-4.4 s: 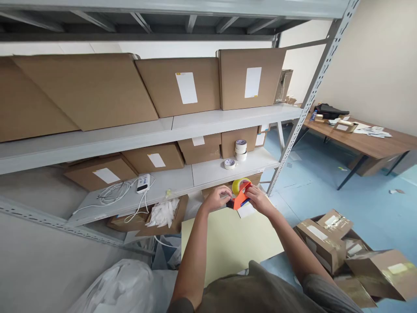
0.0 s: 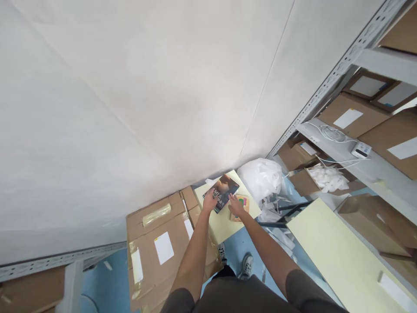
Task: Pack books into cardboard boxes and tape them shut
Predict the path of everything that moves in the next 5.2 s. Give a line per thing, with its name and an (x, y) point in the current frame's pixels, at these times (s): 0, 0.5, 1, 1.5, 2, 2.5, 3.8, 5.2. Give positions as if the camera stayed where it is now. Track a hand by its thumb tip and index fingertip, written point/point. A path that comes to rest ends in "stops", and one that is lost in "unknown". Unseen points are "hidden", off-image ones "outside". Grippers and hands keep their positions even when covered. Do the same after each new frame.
dark-covered book: (222, 192) (216, 191) (225, 185) (284, 194) outside outside outside (351, 254)
left hand: (217, 196)/(217, 188) (207, 197)/(203, 191) (217, 195)/(213, 193) (273, 203)/(270, 185) (405, 272)/(399, 244) outside/(412, 247) outside (346, 251)/(338, 237)
right hand: (230, 206)/(227, 196) (223, 207)/(216, 197) unknown

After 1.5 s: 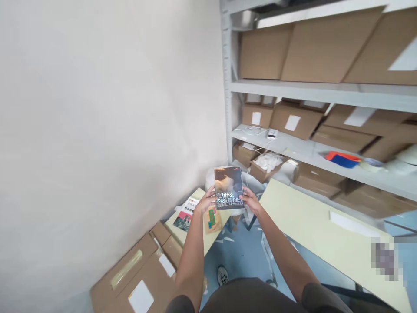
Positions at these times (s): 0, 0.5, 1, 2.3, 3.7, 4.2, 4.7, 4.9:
dark-covered book: (229, 188) (325, 198) (336, 196) (347, 183) (307, 212) (298, 204) (277, 188) (278, 188)
left hand: (219, 198)/(218, 186) (309, 201)/(305, 186) (322, 194)/(318, 184) (350, 194)/(347, 180) (302, 211)/(296, 203) (295, 208)/(291, 203) (272, 192)/(271, 188) (274, 187)/(275, 183)
right hand: (240, 196)/(240, 189) (349, 213)/(343, 206) (358, 211)/(357, 207) (348, 195)/(347, 183) (325, 218)/(323, 219) (306, 211)/(303, 212) (283, 194)/(284, 194) (293, 192)/(295, 190)

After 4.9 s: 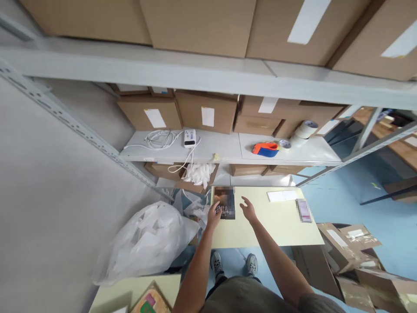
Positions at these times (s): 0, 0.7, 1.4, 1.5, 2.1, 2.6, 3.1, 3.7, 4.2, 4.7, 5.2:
orange and blue tape dispenser: (266, 150) (266, 150) (263, 152) (263, 154) (274, 209) (294, 223) (298, 226) stops
large clear plastic bag of foam sheets: (149, 243) (149, 243) (149, 243) (149, 243) (149, 243) (149, 243) (149, 243) (149, 243) (156, 239) (138, 256) (140, 256)
left hand: (221, 209)/(220, 202) (257, 181)/(252, 174) (248, 195)/(242, 187) (244, 199)/(239, 190) (246, 218)/(242, 209) (261, 226)/(256, 218) (261, 224)/(254, 216) (181, 247)/(177, 236) (139, 278)/(146, 266) outside outside
right hand: (240, 204)/(240, 198) (273, 176)/(272, 166) (269, 156)/(266, 153) (270, 160)/(267, 157) (282, 217)/(277, 214) (299, 230)/(296, 226) (287, 219)/(284, 209) (220, 222)/(215, 211) (172, 236)/(168, 226) unknown

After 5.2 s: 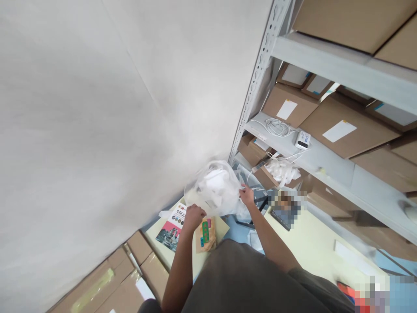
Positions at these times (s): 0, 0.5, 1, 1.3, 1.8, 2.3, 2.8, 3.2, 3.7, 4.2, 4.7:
white foam wrapping sheet: hidden hidden hidden (220, 172) (226, 165) (225, 173) (221, 182) (217, 190) (195, 195) (216, 195) (258, 192)
left hand: (201, 215)/(205, 218) (201, 222)/(207, 224) (200, 221)/(205, 219) (205, 208)/(208, 200) (213, 190)/(211, 179) (218, 195)/(217, 183) (222, 197)/(224, 190) (201, 197)/(202, 198) (183, 196)/(185, 194) (217, 217)/(225, 211) (244, 206)/(236, 196)
right hand: (241, 190)/(241, 185) (225, 185)/(224, 178) (222, 181)/(220, 181) (233, 168)/(231, 169) (237, 174)/(237, 176) (235, 181)/(234, 180) (237, 181)/(234, 180) (239, 178)/(236, 177) (224, 188)/(226, 179) (220, 183)/(222, 184) (279, 195)/(276, 192)

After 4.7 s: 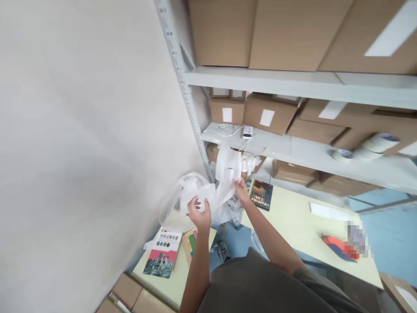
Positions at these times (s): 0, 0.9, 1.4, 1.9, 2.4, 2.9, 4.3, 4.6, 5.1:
orange and blue tape dispenser: (341, 248) (341, 248) (341, 248) (341, 248) (336, 240) (337, 236) (342, 243) stops
dark-covered book: (261, 194) (261, 194) (261, 194) (261, 194) (261, 194) (261, 194) (255, 188) (263, 186) (271, 211)
white foam wrapping sheet: (218, 184) (313, 213) (309, 217) (295, 220) (282, 219) (286, 218) stops
left hand: (206, 200)/(198, 194) (272, 206)/(268, 205) (266, 209)/(264, 209) (284, 226)/(283, 215) (283, 239)/(279, 224) (287, 240)/(284, 225) (249, 194)/(247, 191) (251, 189)/(254, 185) (257, 216)/(258, 212)
right hand: (233, 180)/(233, 179) (346, 230)/(341, 226) (347, 238)/(343, 236) (320, 230)/(316, 225) (337, 248)/(336, 240) (341, 237)/(340, 238) (261, 199)/(262, 193) (265, 193)/(269, 191) (278, 216)/(279, 219)

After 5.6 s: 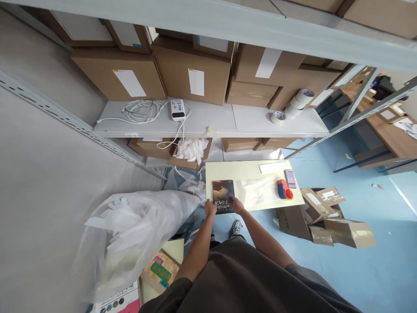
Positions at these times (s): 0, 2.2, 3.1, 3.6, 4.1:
dark-covered book: (223, 196) (223, 191) (231, 190) (220, 182) (215, 179)
white foam wrapping sheet: (246, 193) (230, 191) (232, 190) (220, 181) (215, 178)
right hand: (230, 204)/(230, 195) (236, 189)/(231, 192) (243, 194)/(240, 193) (229, 183)/(227, 182) (224, 194)/(224, 189)

